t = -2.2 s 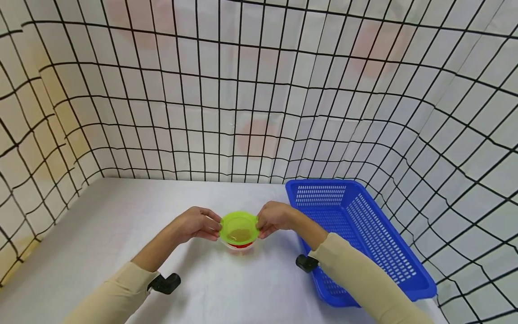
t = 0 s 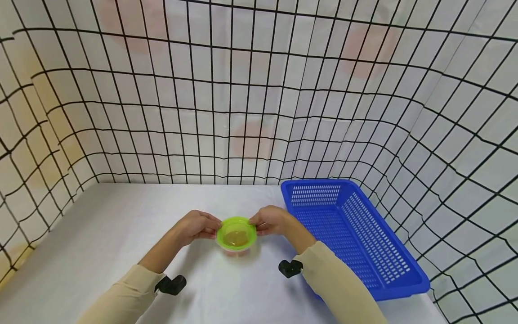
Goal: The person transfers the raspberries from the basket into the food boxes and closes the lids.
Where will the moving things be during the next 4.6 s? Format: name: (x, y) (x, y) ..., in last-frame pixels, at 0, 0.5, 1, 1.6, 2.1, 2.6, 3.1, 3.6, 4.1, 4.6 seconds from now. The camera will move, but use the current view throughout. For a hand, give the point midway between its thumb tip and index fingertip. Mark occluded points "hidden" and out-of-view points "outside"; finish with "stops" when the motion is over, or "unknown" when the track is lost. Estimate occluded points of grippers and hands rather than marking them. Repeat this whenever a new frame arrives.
right hand: (253, 223) (253, 224) (254, 227) (256, 235) (256, 235) (254, 236) (255, 239) (253, 234) (251, 218) unknown

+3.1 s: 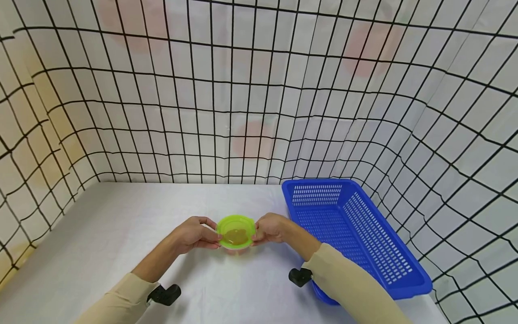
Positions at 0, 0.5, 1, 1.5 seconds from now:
left hand: (224, 232) (223, 232) (229, 219) unknown
right hand: (256, 238) (254, 233) (252, 217) unknown

